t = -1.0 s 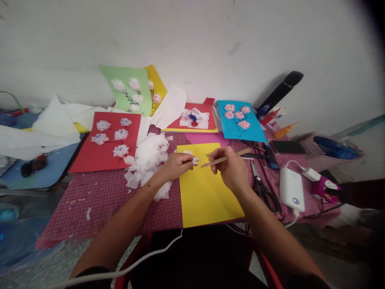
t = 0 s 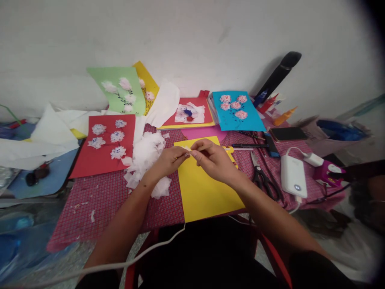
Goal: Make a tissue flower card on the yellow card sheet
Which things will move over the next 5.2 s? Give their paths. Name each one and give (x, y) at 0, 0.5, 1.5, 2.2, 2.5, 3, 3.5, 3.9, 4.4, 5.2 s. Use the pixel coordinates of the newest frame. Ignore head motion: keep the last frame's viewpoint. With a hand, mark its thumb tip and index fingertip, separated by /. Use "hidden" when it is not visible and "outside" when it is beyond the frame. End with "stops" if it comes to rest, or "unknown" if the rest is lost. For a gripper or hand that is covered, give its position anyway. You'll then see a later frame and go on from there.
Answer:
wooden stick: (196, 153) (198, 164) (196, 161) (195, 156) (195, 154) (202, 153) (203, 155) (204, 154) (205, 154) (202, 156)
small white tissue piece: (188, 153) (188, 161) (182, 156) (185, 155) (185, 154) (186, 155) hidden hidden hidden hidden
left hand: (189, 155)/(191, 158) (188, 161)/(187, 163) (179, 159)/(183, 152) (185, 157)/(183, 153) (185, 156)/(183, 153) (184, 157)/(183, 152) (188, 157)/(183, 149) (190, 156)/(184, 149) (170, 154)/(179, 150) (175, 157)/(185, 152)
right hand: (193, 152)/(193, 155) (193, 164)/(191, 165) (195, 164)/(191, 163) (191, 156)/(190, 157) (190, 155)/(189, 156) (196, 154)/(196, 156) (198, 156)/(197, 158) (199, 155)/(199, 157) (203, 155)/(199, 153) (201, 157)/(193, 153)

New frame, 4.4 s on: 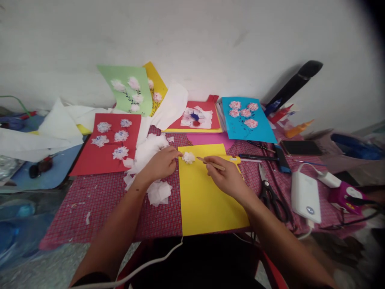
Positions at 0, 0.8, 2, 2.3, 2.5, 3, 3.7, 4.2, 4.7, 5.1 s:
wooden stick: (209, 163) (205, 164) (203, 160) (199, 160) (200, 162) (202, 158) (208, 155) (203, 169) (198, 189) (198, 189)
left hand: (173, 159)/(182, 155) (178, 162)/(188, 158) (175, 160)/(183, 158) (174, 161)/(179, 163) (174, 160)/(179, 163) (182, 153)/(183, 151) (181, 149)/(183, 149) (178, 149)/(177, 152) (175, 151)/(179, 146) (179, 160)/(184, 156)
right hand: (208, 165)/(203, 162) (205, 166)/(197, 161) (201, 160)/(197, 158) (199, 162)/(195, 159) (199, 163)/(195, 160) (201, 159)/(198, 157) (207, 154)/(204, 152) (207, 179)/(200, 175) (238, 170)/(242, 175) (233, 171)/(236, 174)

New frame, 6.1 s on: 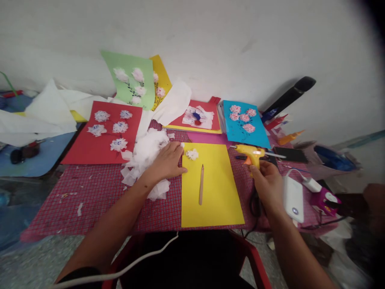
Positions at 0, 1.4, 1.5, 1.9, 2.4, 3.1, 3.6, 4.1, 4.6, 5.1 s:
yellow hot glue gun: (250, 153) (199, 137) (198, 136) (198, 139) (199, 139) (200, 140) (202, 139) (200, 141) (200, 141) (206, 138)
right hand: (249, 164)/(253, 162) (202, 150)/(207, 149) (201, 150)/(207, 149) (202, 152)/(209, 150) (202, 152)/(210, 150) (203, 152)/(212, 149) (205, 151)/(211, 149) (203, 152)/(210, 150) (202, 152)/(207, 150) (207, 150)/(213, 148)

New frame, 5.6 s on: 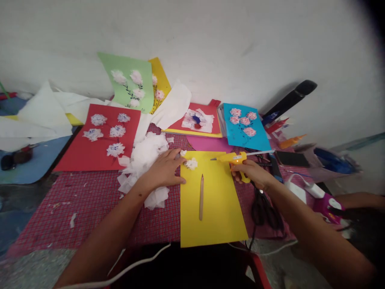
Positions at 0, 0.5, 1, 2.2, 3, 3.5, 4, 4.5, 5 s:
wooden stick: (202, 197) (202, 197) (201, 198) (187, 140) (188, 145) (188, 149) (189, 151) (207, 145) (234, 195)
yellow hot glue gun: (233, 161) (232, 169) stops
left hand: (184, 182)/(186, 162) (178, 162)/(181, 159) (179, 161)/(181, 163) (182, 164)/(180, 163) (181, 164)/(186, 158) (180, 164)/(189, 158) (181, 165)/(190, 159) (180, 165)/(190, 157) (178, 160)/(189, 152)
right hand: (231, 168)/(235, 173) (233, 175)/(245, 181) (204, 201)/(204, 201) (186, 143)/(186, 142) (188, 149)/(189, 151) (189, 154)/(189, 156) (190, 156)/(191, 158) (204, 147)/(206, 150) (231, 198)/(230, 194)

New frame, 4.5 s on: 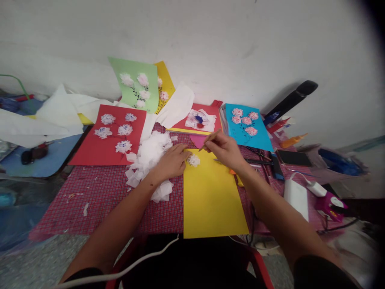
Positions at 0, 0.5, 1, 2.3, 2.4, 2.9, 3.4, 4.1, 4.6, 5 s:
wooden stick: (209, 141) (235, 189) (224, 194) (224, 194) (224, 194) (224, 194) (223, 194) (217, 183) (216, 185) (227, 190)
small white tissue piece: (187, 152) (187, 152) (187, 152) (187, 152) (187, 152) (187, 152) (184, 157) (200, 162) (201, 168) (210, 182)
left hand: (184, 161)/(193, 154) (182, 156)/(192, 150) (188, 163)/(197, 157) (198, 175)/(199, 155) (196, 171)/(196, 150) (170, 148)/(172, 146) (182, 156)/(178, 158) (195, 166)/(193, 162) (197, 172)/(198, 169) (205, 186)/(203, 186)
right hand: (206, 143)/(208, 146) (232, 191)/(231, 188) (224, 195)/(222, 197) (223, 195)/(221, 197) (223, 195)/(222, 197) (222, 196)/(221, 194) (221, 197)/(220, 195) (218, 189)/(213, 183) (216, 188)/(211, 184) (230, 189)/(227, 187)

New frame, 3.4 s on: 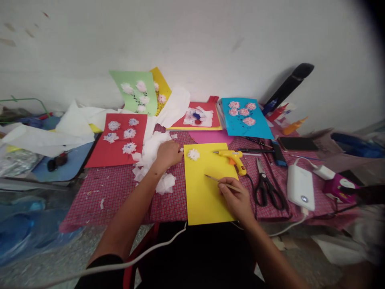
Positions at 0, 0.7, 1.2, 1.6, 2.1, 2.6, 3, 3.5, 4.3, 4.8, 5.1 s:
wooden stick: (222, 182) (213, 171) (213, 173) (225, 177) (225, 177) (222, 177) (220, 167) (222, 166) (217, 139) (207, 135) (203, 137)
small white tissue piece: (182, 150) (192, 155) (194, 161) (202, 173) (203, 176) (201, 175) (201, 163) (204, 162) (204, 142) (199, 144) (197, 147)
left hand: (182, 152)/(178, 154) (193, 158)/(192, 156) (195, 164)/(197, 162) (203, 175)/(202, 176) (204, 177)/(202, 179) (201, 176)/(200, 180) (182, 155)/(186, 156) (183, 159)/(188, 161) (197, 161)/(195, 146) (197, 160)/(195, 150) (196, 160)/(195, 150)
right hand: (220, 185)/(220, 184) (214, 176)/(209, 171) (213, 176)/(208, 173) (227, 176)/(224, 176) (228, 178)/(225, 176) (224, 177)/(223, 179) (226, 166)/(225, 166) (227, 166)/(226, 166) (218, 133)/(219, 139) (205, 135)/(206, 139) (202, 137)/(203, 140)

